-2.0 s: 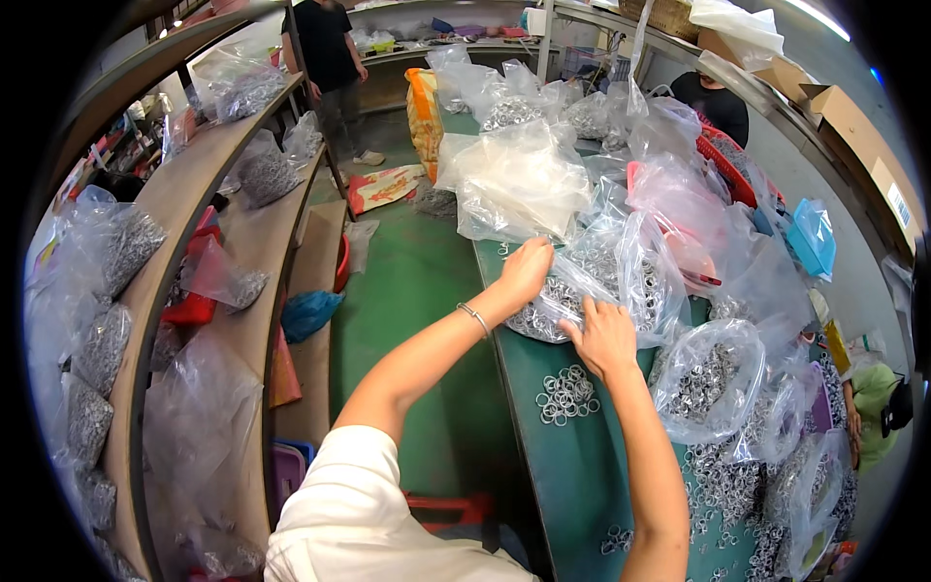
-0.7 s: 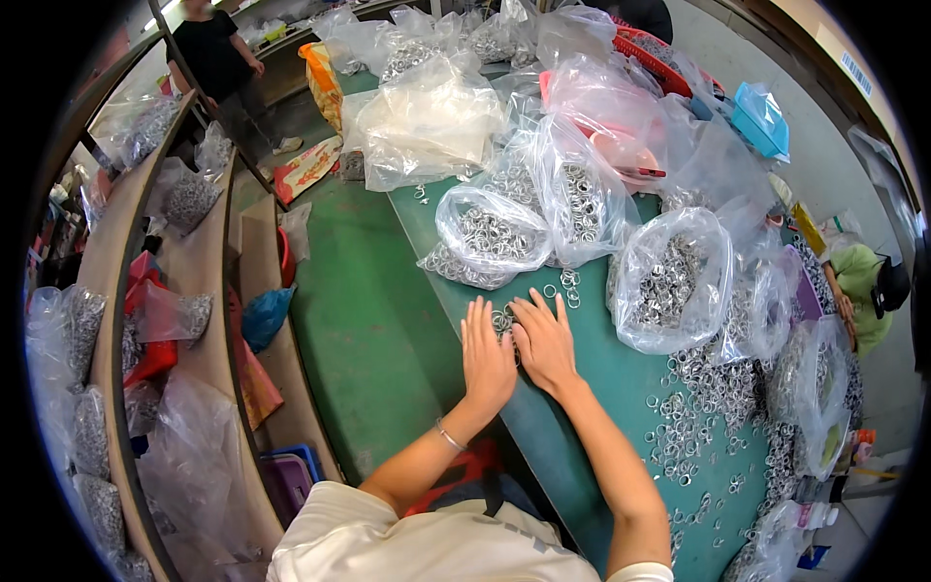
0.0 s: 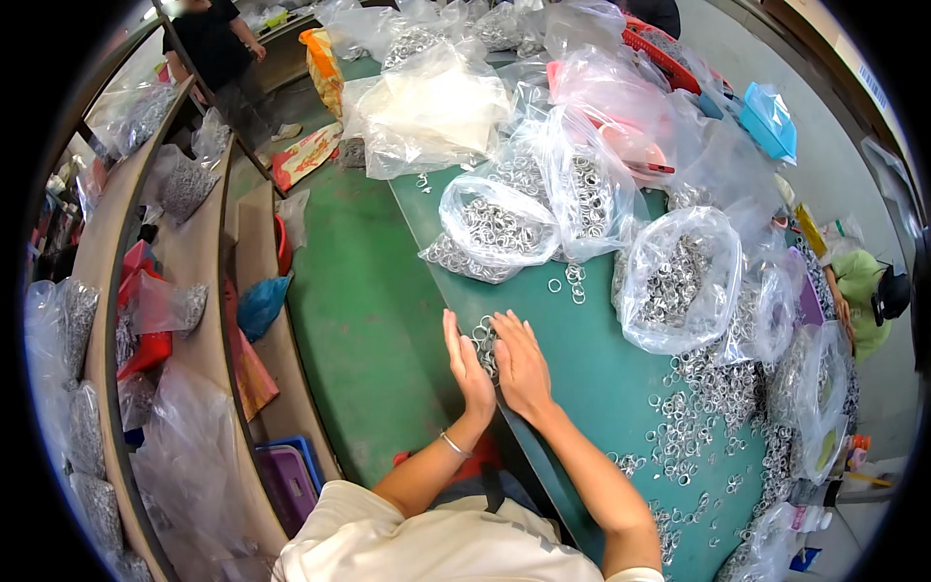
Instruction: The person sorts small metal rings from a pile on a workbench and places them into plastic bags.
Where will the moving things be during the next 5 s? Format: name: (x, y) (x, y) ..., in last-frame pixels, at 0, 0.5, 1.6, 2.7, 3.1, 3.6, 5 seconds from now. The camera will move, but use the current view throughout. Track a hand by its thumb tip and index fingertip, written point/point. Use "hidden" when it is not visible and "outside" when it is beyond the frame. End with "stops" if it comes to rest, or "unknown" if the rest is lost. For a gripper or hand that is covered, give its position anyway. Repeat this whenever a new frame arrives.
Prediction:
small bunch of silver rings: (573, 281) (573, 281) (573, 281) (517, 320) (554, 345) (617, 388) hidden
pile of silver rings: hidden (662, 532) (662, 532) (662, 532) (662, 532) (662, 532) (638, 530)
left hand: (464, 338)/(456, 313) (471, 344)/(469, 317) (560, 181)/(575, 190) (476, 344)/(459, 313) (460, 358)/(448, 330) (629, 352)/(641, 331) (589, 455)/(614, 444)
right hand: (494, 343)/(493, 321) (483, 345)/(477, 332) (597, 277)/(581, 271) (520, 330)/(530, 297) (468, 364)/(460, 352) (657, 371)/(639, 345) (617, 548)/(636, 538)

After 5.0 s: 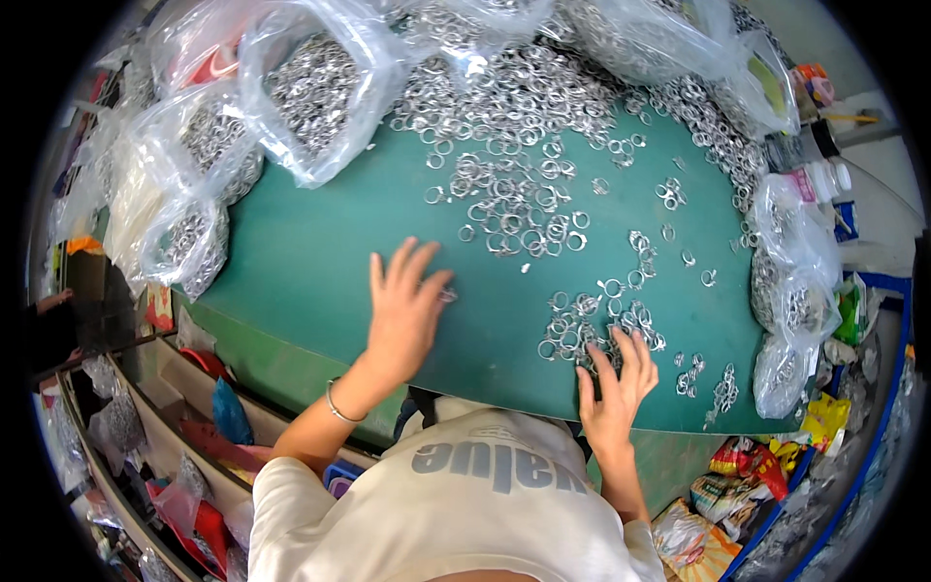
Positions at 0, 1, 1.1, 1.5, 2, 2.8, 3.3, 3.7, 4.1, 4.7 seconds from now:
small cluster of silver rings: (445, 295) (416, 289) (413, 288) (411, 290) (406, 290) (399, 285) (387, 297) (379, 303) (368, 310) (387, 307)
left hand: (441, 305)/(451, 274) (412, 317)/(402, 284) (411, 316)/(388, 274) (409, 323)/(393, 273) (398, 319)/(388, 277) (388, 311)/(379, 269) (389, 329)/(371, 285) (373, 328)/(364, 316) (369, 327)/(356, 293) (387, 331)/(394, 307)
right hand: (582, 368)/(592, 345) (530, 333)/(526, 310) (489, 317)/(478, 296) (490, 271)/(490, 260) (470, 297)/(467, 281) (443, 318)/(439, 283) (431, 305)/(410, 274) (427, 319)/(411, 291) (423, 308)/(416, 295) (441, 311)/(426, 284)

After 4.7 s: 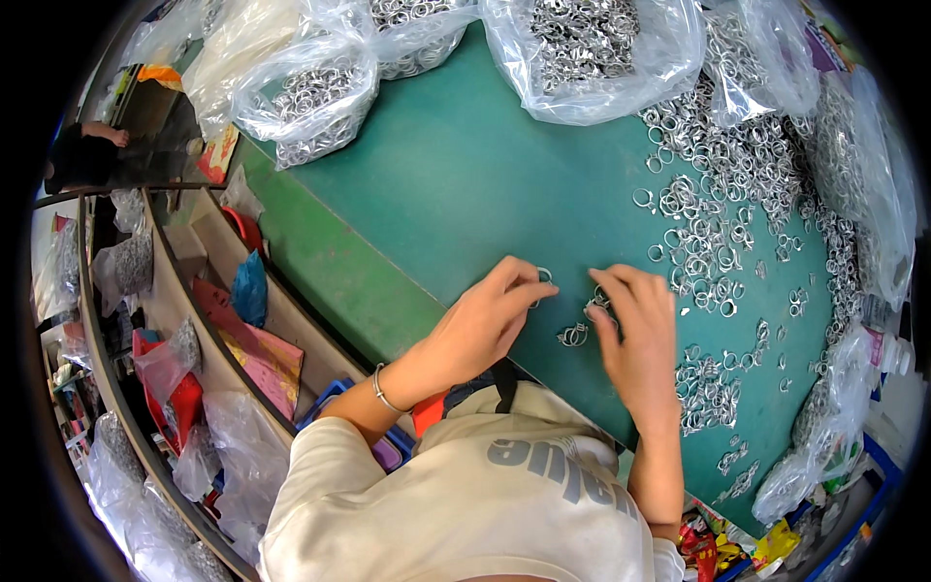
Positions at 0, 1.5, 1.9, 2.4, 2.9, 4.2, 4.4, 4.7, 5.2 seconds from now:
pile of silver rings: (707, 391) (707, 391) (707, 391) (701, 400) (720, 406) stops
silver ring: hidden hidden hidden hidden (740, 421) (428, 163) (441, 157) (466, 82) (466, 79)
silver ring: hidden hidden hidden hidden hidden (529, 327) (504, 296) (404, 190) (405, 195)
left hand: (524, 306)/(551, 288) (618, 394)/(648, 365) (648, 413)/(697, 357) (695, 369)/(710, 365) (680, 367)/(696, 362) (528, 324)/(534, 315) (502, 292)/(508, 284) (405, 190)/(405, 182) (408, 193)/(415, 184)
right hand: (593, 313)/(594, 280) (716, 434)/(728, 419) (710, 430)/(735, 410) (710, 397)/(718, 391) (717, 422)/(731, 419) (444, 186)/(440, 154) (447, 165)/(447, 141) (468, 108)/(469, 76) (443, 173)/(433, 148)

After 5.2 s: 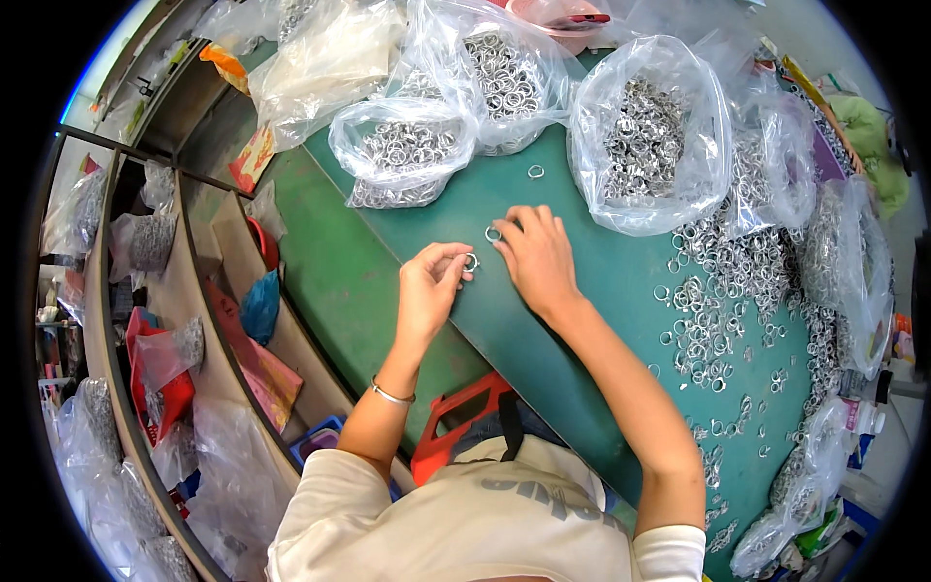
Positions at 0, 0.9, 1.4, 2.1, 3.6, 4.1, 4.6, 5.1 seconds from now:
small bunch of ornate rings: (715, 513) (715, 513) (715, 513) (715, 513) (629, 549) hidden hidden hidden
left hand: (467, 259)/(474, 253) (478, 274)/(486, 252) (648, 450)/(679, 429) (679, 453)/(708, 440) (648, 541)/(630, 550) (821, 493)/(817, 487) (636, 555)/(628, 558) (644, 515)/(651, 530)
right hand: (499, 247)/(495, 224) (676, 462)/(694, 450) (679, 470)/(690, 468) (701, 527)/(716, 525) (673, 546)/(684, 543) (701, 518)/(713, 515) (707, 537)/(732, 533) (658, 530)/(670, 524)

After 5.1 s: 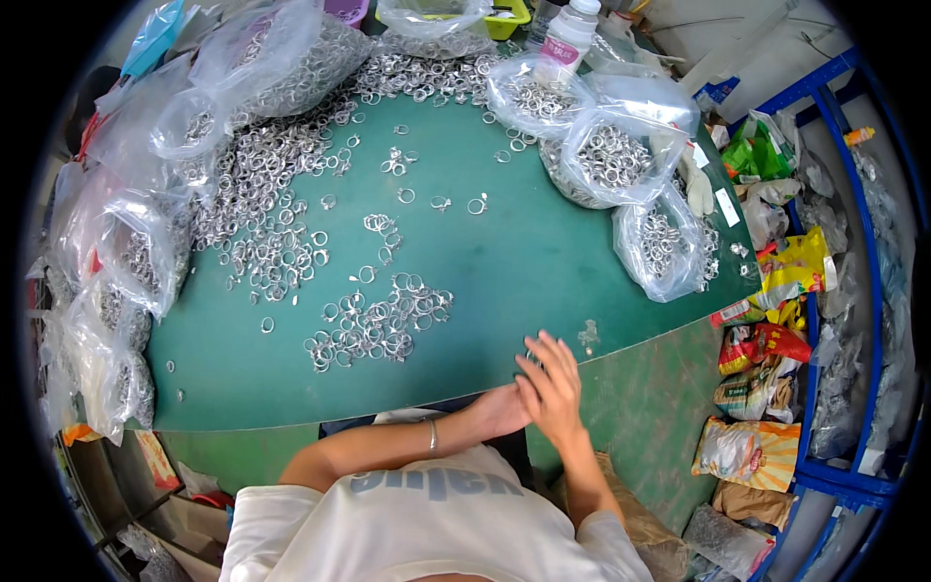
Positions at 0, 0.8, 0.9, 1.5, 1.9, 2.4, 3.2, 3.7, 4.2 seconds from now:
pile of silver rings: (377, 323) (377, 323) (377, 323) (356, 335) (360, 324) (361, 323) (352, 333) (352, 333) (363, 324)
left hand: (519, 370)/(546, 372) (658, 240)/(659, 229) (648, 255)/(654, 242) (396, 365)/(399, 341) (343, 313)/(347, 300) (342, 339)/(345, 322) (173, 363)/(166, 348) (176, 326)/(158, 312) (346, 369)/(339, 339)
right hand: (520, 376)/(520, 359) (612, 321)/(636, 300) (610, 323)/(634, 302) (459, 317)/(455, 298) (447, 308)/(443, 285) (400, 320)/(393, 307) (401, 312)/(390, 300) (401, 339)/(388, 296) (424, 304)/(424, 292)

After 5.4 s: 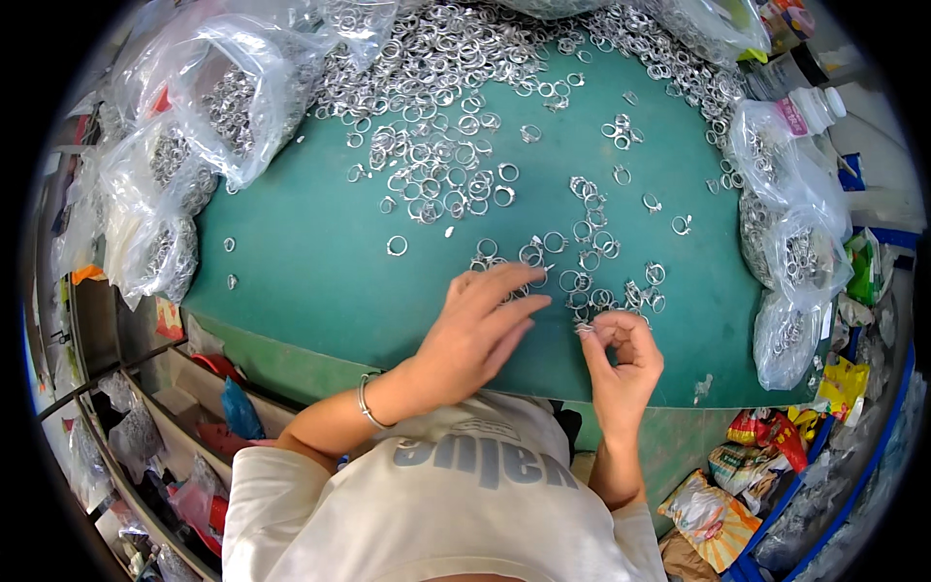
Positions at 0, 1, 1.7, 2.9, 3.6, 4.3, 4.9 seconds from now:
pile of silver rings: (531, 276) (531, 276) (568, 305) (598, 305) stops
silver ring: hidden hidden hidden (573, 245) (603, 291) (556, 254) (566, 190)
silver ring: hidden hidden hidden (667, 282) (618, 318) (659, 318) hidden
left hand: (516, 321)/(545, 296) (248, 239)/(240, 235) (517, 336)/(539, 297) (570, 241)/(584, 237) (600, 306)/(609, 291) (570, 276)/(579, 250) (561, 203)/(565, 185)
right hand: (580, 333)/(590, 321) (534, 321)/(528, 299) (592, 291)/(608, 236) (663, 293)/(654, 255) (601, 327)/(612, 299) (653, 316)/(635, 299) (719, 300)/(731, 283)

